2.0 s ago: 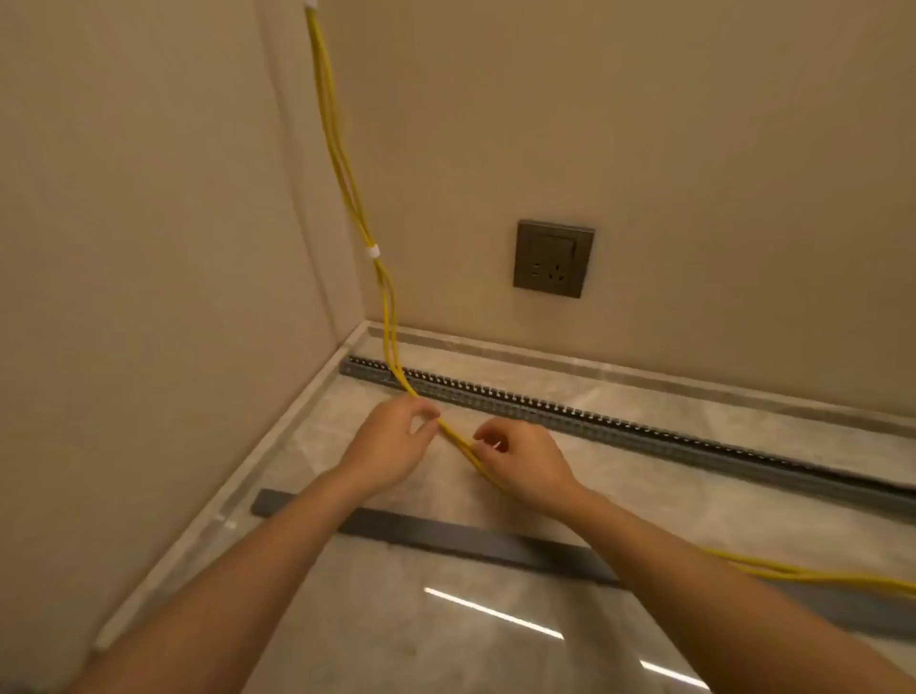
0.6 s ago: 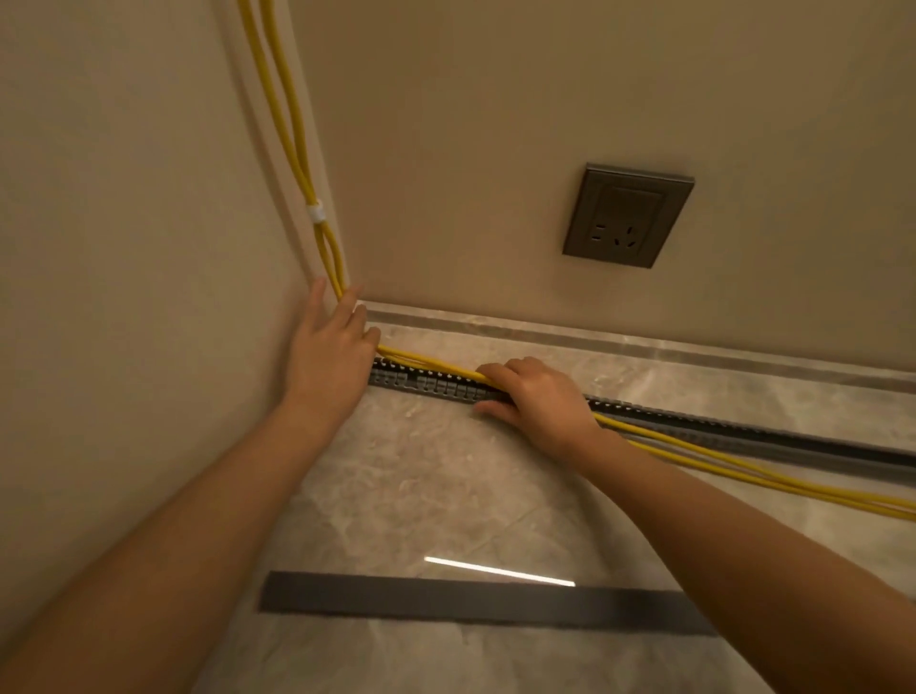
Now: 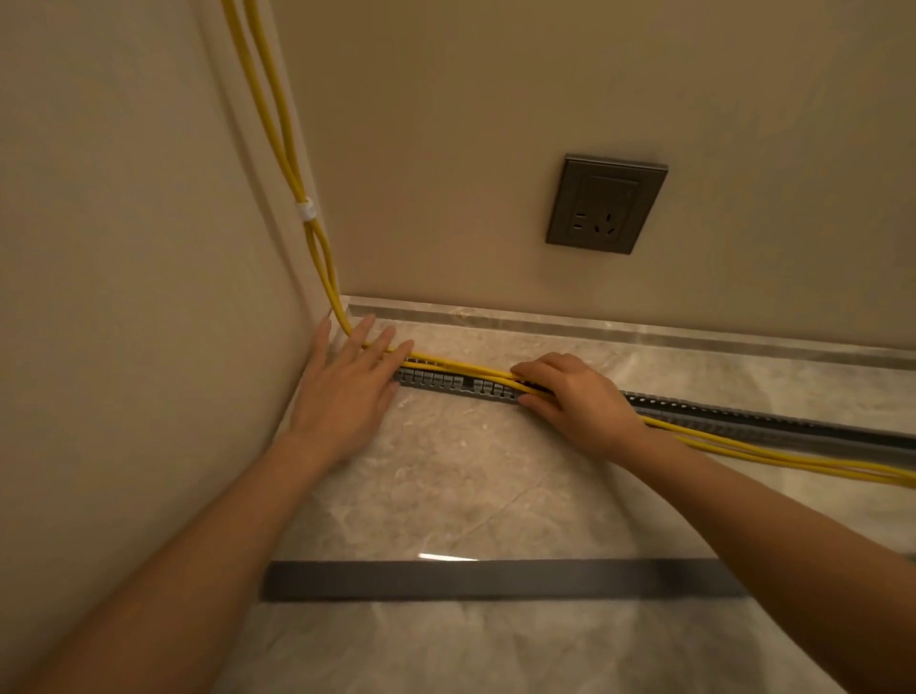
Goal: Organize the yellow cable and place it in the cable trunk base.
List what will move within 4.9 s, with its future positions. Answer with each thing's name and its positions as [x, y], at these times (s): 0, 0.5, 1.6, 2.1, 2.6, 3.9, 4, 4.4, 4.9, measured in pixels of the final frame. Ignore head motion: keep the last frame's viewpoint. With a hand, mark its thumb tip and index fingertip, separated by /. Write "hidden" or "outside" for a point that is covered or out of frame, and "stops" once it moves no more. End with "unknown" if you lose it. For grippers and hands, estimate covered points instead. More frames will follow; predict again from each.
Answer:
yellow cable bundle: [461, 368] [448, 376] [577, 404] [580, 394] [592, 401] [683, 414] [686, 414] [755, 422] [809, 433]
left hand: [398, 375]/[407, 334] [407, 386]/[410, 346] [524, 413]/[514, 371] [518, 408]/[509, 376] [532, 409]/[509, 381] [657, 443]/[639, 398] [659, 444]/[638, 398] [763, 472]/[738, 408] [767, 470]/[745, 411]
right hand: [519, 394]/[511, 367] [486, 387]/[477, 369] [631, 433]/[626, 409] [640, 402]/[629, 393] [640, 428]/[619, 386] [740, 424]/[712, 405] [737, 440]/[712, 404] [779, 441]/[760, 403] [880, 445]/[865, 430]

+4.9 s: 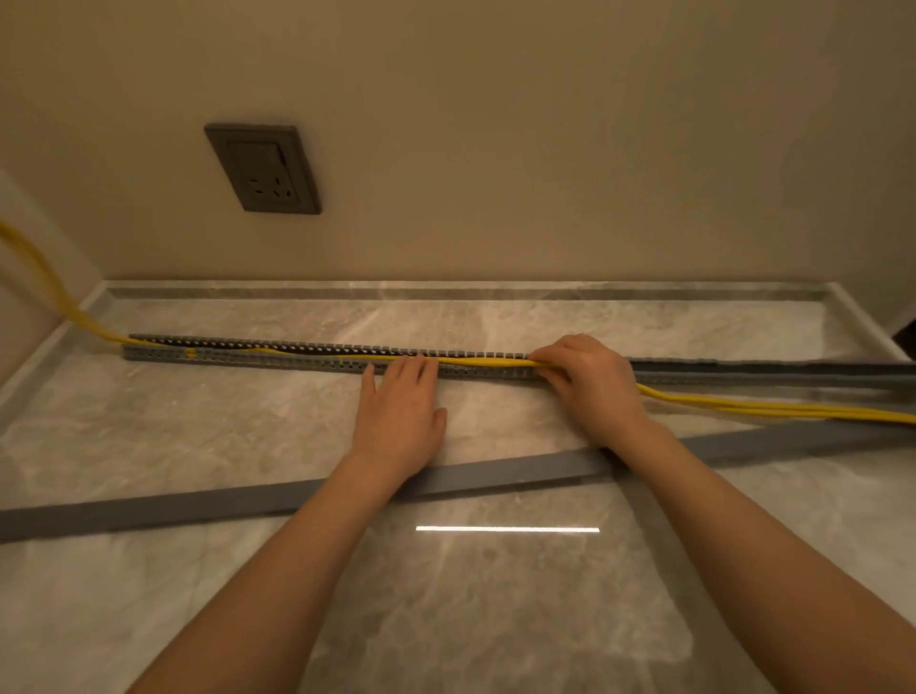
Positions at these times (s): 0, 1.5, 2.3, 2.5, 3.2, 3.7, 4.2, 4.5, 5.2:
yellow cable bundle: [484, 362] [584, 368] [589, 364] [589, 368] [673, 367] [695, 372] [698, 369] [698, 368] [724, 373]
left hand: [444, 398]/[435, 348] [562, 395]/[547, 362] [548, 398]/[545, 361] [553, 395]/[545, 357] [678, 409]/[648, 349] [687, 409]/[643, 351] [691, 411]/[647, 352] [688, 408]/[648, 352] [732, 407]/[693, 363]
right hand: [539, 366]/[533, 355] [643, 381]/[622, 362] [674, 380]/[644, 357] [647, 387]/[636, 362] [722, 380]/[709, 348] [794, 399]/[801, 385] [844, 362]/[847, 354] [811, 364]/[810, 354] [798, 385]/[764, 353]

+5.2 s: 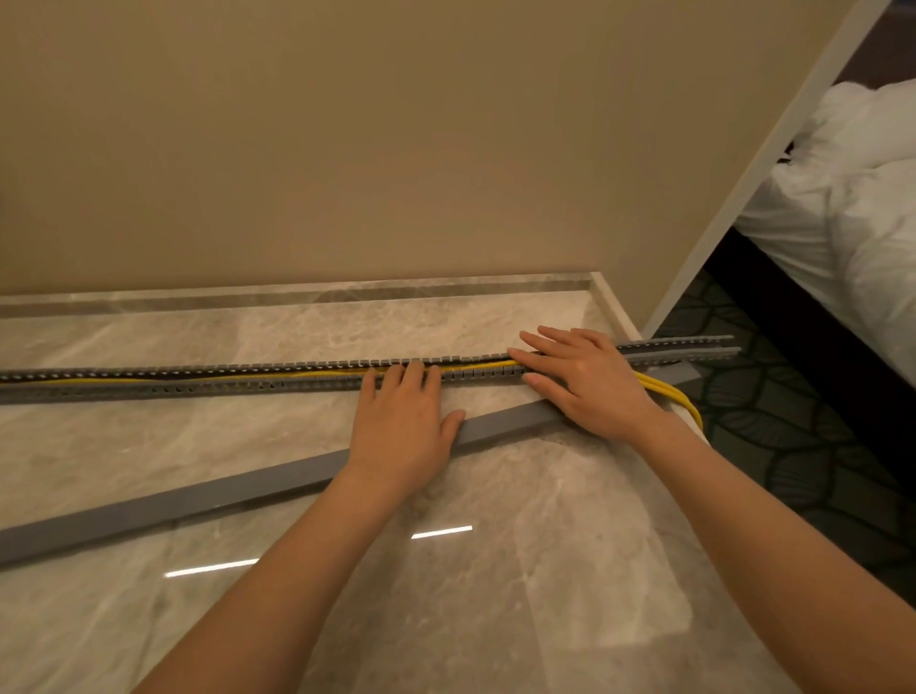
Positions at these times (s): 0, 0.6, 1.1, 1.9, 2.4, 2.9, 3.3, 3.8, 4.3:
yellow cable bundle: [465, 368] [565, 358] [586, 361] [593, 353] [579, 351] [579, 349] [576, 348] [617, 342] [624, 345]
gray slotted cable trunk base: [315, 378] [315, 378] [315, 378] [315, 378] [430, 372] [431, 373] [430, 373] [457, 367] [462, 369]
left hand: [464, 402]/[439, 360] [565, 395]/[546, 355] [582, 392]/[552, 345] [574, 394]/[546, 345] [570, 399]/[549, 341] [567, 402]/[548, 342] [565, 396]/[544, 342] [631, 392]/[614, 337] [620, 384]/[610, 353]
right hand: [528, 374]/[509, 344] [663, 363]/[656, 329] [694, 414]/[701, 405] [728, 368]/[736, 355] [754, 299]/[738, 310] [727, 298]/[716, 296] [703, 323]/[687, 330] [704, 324]/[683, 339] [692, 361]/[698, 330]

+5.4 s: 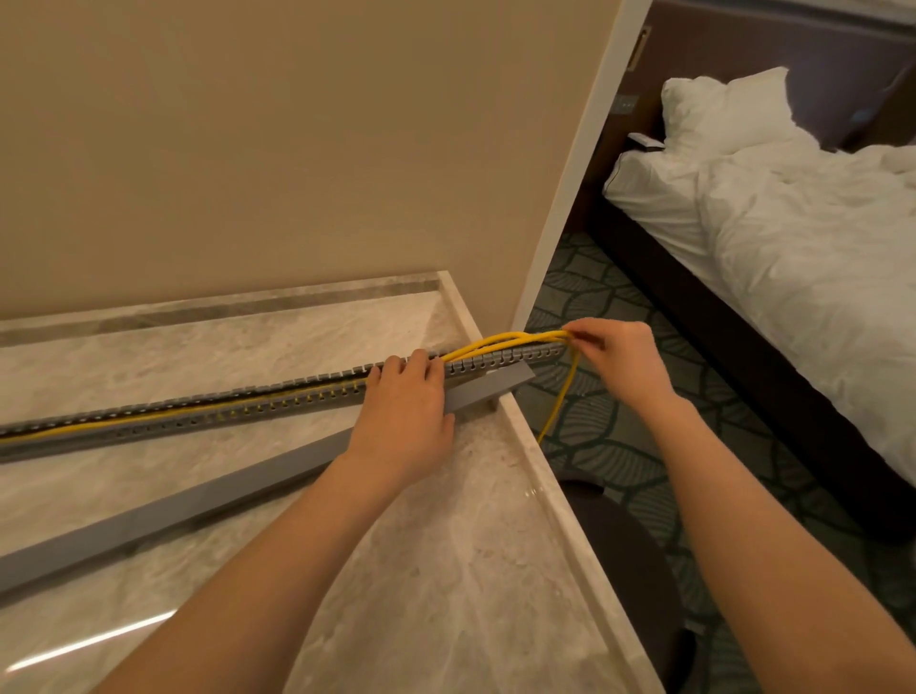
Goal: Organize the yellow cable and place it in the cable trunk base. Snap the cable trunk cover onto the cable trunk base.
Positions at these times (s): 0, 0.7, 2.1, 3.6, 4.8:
yellow cable bundle: [465, 351] [463, 352] [486, 352] outside outside
gray slotted cable trunk base: [272, 402] [263, 401] [270, 402] [139, 408] [139, 408]
left hand: [456, 402]/[442, 354] [453, 410]/[442, 351] [486, 390]/[484, 358] [280, 468]/[282, 413] outside
right hand: [572, 338]/[562, 326] [516, 360]/[500, 327] [511, 365]/[497, 347] [322, 434]/[341, 391] outside

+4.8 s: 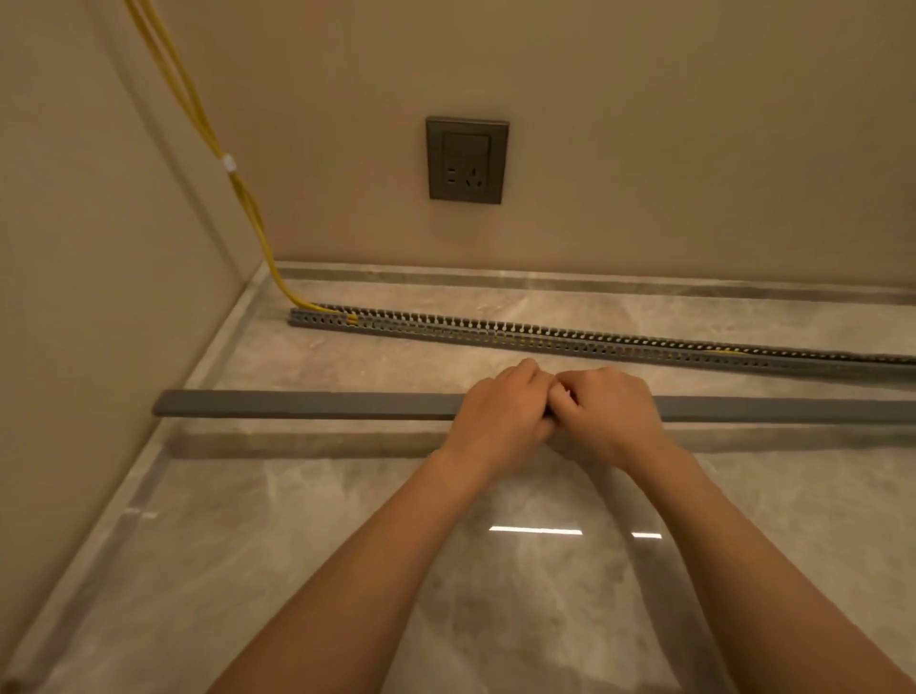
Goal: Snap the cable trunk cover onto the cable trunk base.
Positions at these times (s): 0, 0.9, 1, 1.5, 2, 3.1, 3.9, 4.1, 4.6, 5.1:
yellow cable bundle: [279, 282] [279, 282] [279, 282] [279, 282] [279, 282] [279, 282] [279, 282] [200, 186] [219, 205] [217, 205]
gray slotted cable trunk base: [608, 346] [608, 346] [608, 346] [608, 346] [608, 346] [608, 346] [608, 346] [608, 346] [614, 375] [609, 377]
gray flat cable trunk cover: [551, 408] [569, 333] [562, 331] [526, 314] [520, 300] [493, 322] [498, 336] [504, 340] [510, 329] [505, 330]
left hand: [556, 405]/[550, 384] [430, 332]/[400, 331] [430, 333]/[400, 329] [367, 311]/[358, 297] [368, 290]/[353, 292] [307, 258]/[304, 304] [306, 272]/[299, 315] [295, 297]/[293, 313] [280, 328]/[293, 309] [272, 339]/[288, 310]
right hand: [547, 384]/[562, 410] [545, 308]/[557, 323] [497, 328]/[501, 314] [387, 315]/[347, 288] [385, 300]/[345, 275] [388, 325]/[374, 295] [396, 344]/[379, 310] [404, 344]/[387, 311] [408, 335]/[389, 299] [406, 335]/[388, 301]

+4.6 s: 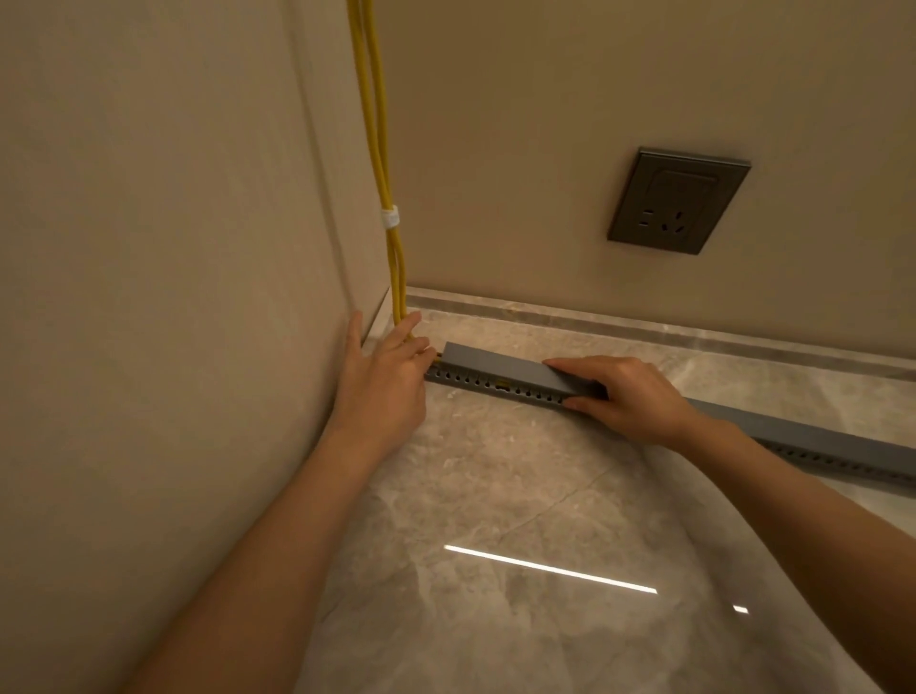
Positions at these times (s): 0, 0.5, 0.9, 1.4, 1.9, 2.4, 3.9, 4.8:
yellow cable bundle: [394, 240] [387, 238] [380, 237] [388, 241] [380, 246] [352, 245] stops
gray slotted cable trunk base: [766, 451] [754, 448] [742, 441] [726, 441] [672, 438] [597, 435] [663, 432] [666, 440]
gray flat cable trunk cover: [701, 412] [694, 412] [694, 411] [681, 412] [663, 412] [649, 412] [651, 403] [655, 402]
left hand: [420, 373]/[431, 350] [409, 384]/[425, 350] [410, 384]/[424, 332] [424, 373]/[432, 341] [436, 376]/[438, 338] [364, 355]/[426, 326] [387, 352]/[422, 343] [394, 370]/[410, 356]
right hand: [563, 397]/[543, 352] [561, 397]/[541, 353] [544, 393]/[523, 354] [544, 400]/[525, 358] [495, 398]/[507, 371] [495, 412]/[498, 386] [490, 374]/[481, 361] [480, 390]/[471, 370]

